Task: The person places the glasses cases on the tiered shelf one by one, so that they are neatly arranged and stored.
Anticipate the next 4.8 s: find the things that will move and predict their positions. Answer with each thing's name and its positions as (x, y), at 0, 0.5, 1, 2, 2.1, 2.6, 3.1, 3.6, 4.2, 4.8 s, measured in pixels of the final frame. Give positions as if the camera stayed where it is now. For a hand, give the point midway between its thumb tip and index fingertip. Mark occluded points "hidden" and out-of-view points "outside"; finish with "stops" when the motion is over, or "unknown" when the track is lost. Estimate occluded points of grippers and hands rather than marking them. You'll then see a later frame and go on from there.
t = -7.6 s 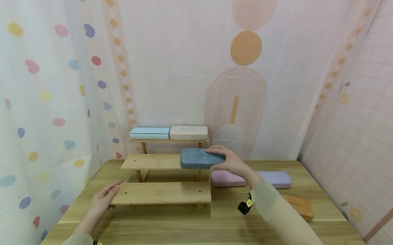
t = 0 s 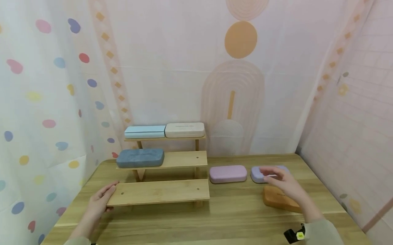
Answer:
orange-brown glasses case: (282, 199) (282, 199) (282, 199) (289, 200) (289, 200) (289, 200) (288, 199) (289, 197) (288, 194) (283, 188)
right hand: (252, 172) (292, 184) (293, 192) (283, 196) (282, 197) (282, 197) (282, 197) (283, 195) (282, 191) (277, 183)

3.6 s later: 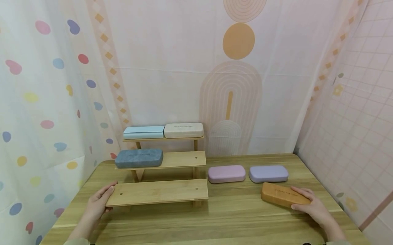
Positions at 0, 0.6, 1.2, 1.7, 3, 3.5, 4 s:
orange-brown glasses case: (286, 196) (285, 192) (279, 186) (273, 183) (241, 171) (225, 159) (211, 152)
right hand: (281, 194) (280, 190) (275, 183) (269, 180) (237, 167) (221, 157) (208, 149)

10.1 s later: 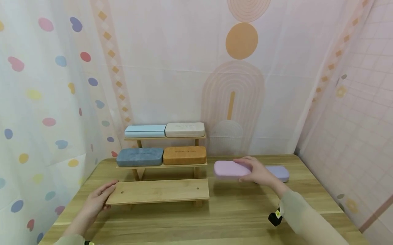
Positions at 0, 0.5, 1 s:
pink glasses case: (233, 170) (219, 176) (198, 179)
right hand: (226, 169) (212, 174) (193, 177)

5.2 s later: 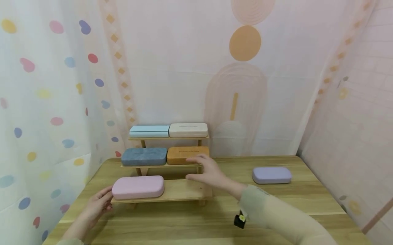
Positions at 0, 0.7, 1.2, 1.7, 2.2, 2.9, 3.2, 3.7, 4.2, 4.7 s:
lavender glasses case: (272, 175) (272, 175) (272, 175) (271, 174) (271, 174) (270, 168) (264, 168) (253, 174) (231, 172) (202, 176)
right hand: (178, 167) (243, 160) (259, 169) (260, 174) (260, 174) (259, 168) (254, 169) (242, 175) (221, 173) (194, 175)

